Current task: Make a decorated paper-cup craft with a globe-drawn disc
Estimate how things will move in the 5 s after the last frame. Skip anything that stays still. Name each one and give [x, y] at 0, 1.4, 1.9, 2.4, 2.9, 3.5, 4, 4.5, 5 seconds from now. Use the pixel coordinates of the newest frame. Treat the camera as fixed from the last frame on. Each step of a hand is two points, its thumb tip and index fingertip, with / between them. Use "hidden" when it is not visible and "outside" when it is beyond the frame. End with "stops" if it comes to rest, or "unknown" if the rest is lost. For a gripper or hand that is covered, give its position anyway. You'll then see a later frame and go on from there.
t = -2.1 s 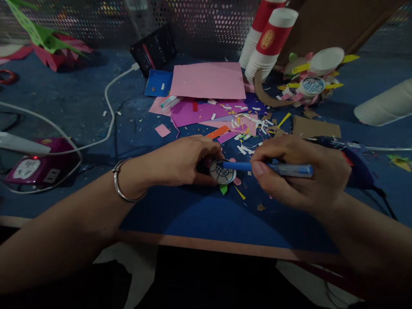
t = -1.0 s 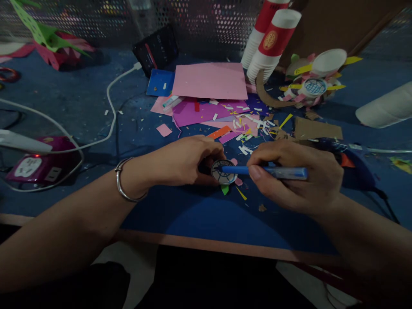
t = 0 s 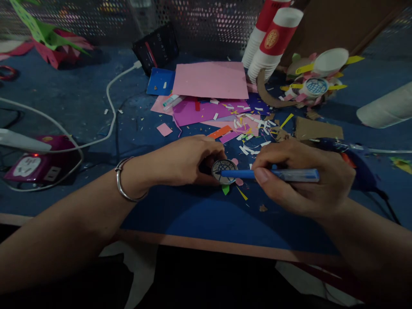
blue marker pen: [268, 174] [270, 173] [271, 175] [275, 175] [281, 175] [283, 176] [281, 176] [277, 175] [281, 172]
right hand: [256, 168]/[256, 179] [255, 170]/[257, 178] [255, 170]/[257, 179] [260, 171]/[261, 179] [265, 170]/[266, 179] [267, 170]/[269, 181] [264, 171]/[268, 182] [264, 171]/[266, 179] [263, 168]/[272, 179]

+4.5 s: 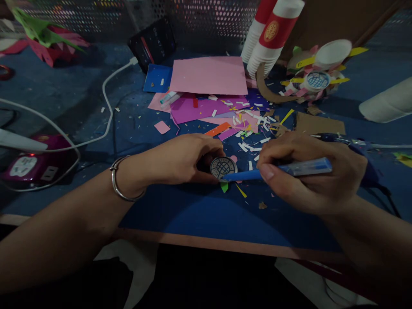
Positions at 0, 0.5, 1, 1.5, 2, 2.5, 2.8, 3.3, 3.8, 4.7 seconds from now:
blue marker pen: [276, 172] [281, 169] [289, 163] [289, 166] [287, 166] [288, 165] [288, 167] [315, 156] [270, 162] [223, 168]
globe-drawn paper disc with green strip: [223, 169] [223, 169] [223, 169] [223, 169] [223, 169] [222, 169] [223, 168] [223, 170] [219, 142] [237, 134]
left hand: [218, 181]/[217, 169] [219, 181]/[219, 167] [218, 182]/[221, 166] [219, 181]/[221, 166] [219, 181]/[221, 166] [217, 180]/[222, 165] [218, 181]/[222, 165] [220, 184]/[223, 166] [213, 154]/[219, 131] [231, 154]/[239, 119]
right hand: [263, 168]/[265, 176] [262, 164]/[271, 176] [269, 162]/[272, 170] [271, 162]/[275, 172] [270, 163]/[275, 172] [271, 159]/[273, 169] [272, 161]/[277, 171] [289, 147]/[294, 157] [256, 151]/[247, 145] [257, 149]/[250, 149]

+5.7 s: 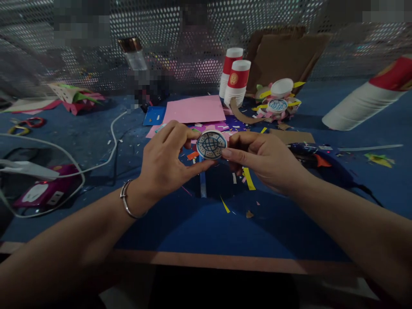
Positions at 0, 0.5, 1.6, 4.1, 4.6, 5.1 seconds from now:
white paper disc with yellow strip: [282, 87] [282, 87] [282, 87] hidden [256, 106] [232, 180]
left hand: [217, 161]/[201, 141] [211, 151]/[195, 145] [212, 150]/[196, 145] [212, 156]/[207, 150] [211, 155]/[204, 138] [225, 180]/[223, 163]
right hand: [213, 156]/[225, 156] [213, 158]/[223, 154] [217, 146]/[227, 150] unknown

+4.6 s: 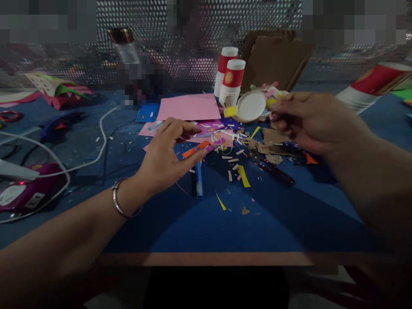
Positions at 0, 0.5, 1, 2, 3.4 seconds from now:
white paper disc with yellow strip: [251, 106] [229, 180] [229, 184] [231, 182] [231, 194]
left hand: [207, 152]/[201, 135] [221, 177]/[219, 161] [229, 192]/[226, 168] [228, 194]/[228, 162] [229, 209]/[233, 181]
right hand: [267, 109]/[277, 111] [236, 170]/[246, 178] [231, 177]/[248, 185] [234, 177]/[242, 182] [314, 163]/[323, 160]

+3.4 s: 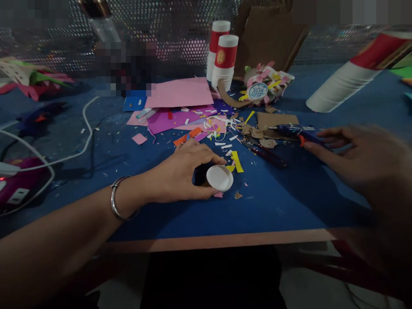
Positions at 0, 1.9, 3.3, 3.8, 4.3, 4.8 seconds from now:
blue marker pen: hidden [207, 153] [248, 152] [260, 153] [237, 145] [247, 153]
white paper disc with yellow strip: [220, 178] [164, 90] [218, 170] stops
left hand: [221, 194]/[225, 167] [170, 112]/[172, 95] [220, 188]/[222, 145] [218, 187]/[219, 155] [217, 186]/[220, 148] [219, 188]/[219, 156]
right hand: [308, 145]/[317, 142] [212, 148]/[207, 150] [239, 153]/[231, 158] [244, 161]/[248, 165] [232, 152]/[232, 155] [237, 158]/[235, 163]

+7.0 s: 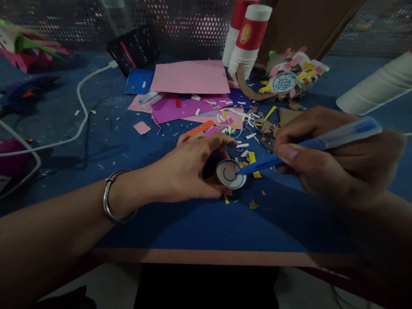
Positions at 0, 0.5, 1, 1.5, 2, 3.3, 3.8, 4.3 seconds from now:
blue marker pen: [308, 149] [297, 153] [302, 160] [302, 153] [314, 159] [315, 163] [300, 157] [315, 157]
right hand: [278, 149]/[281, 162] [270, 150]/[270, 161] [267, 155]/[271, 169] [275, 152]/[277, 163] [282, 158]/[281, 174] [273, 159]/[281, 180] [261, 151]/[262, 159] [274, 157]/[287, 179]

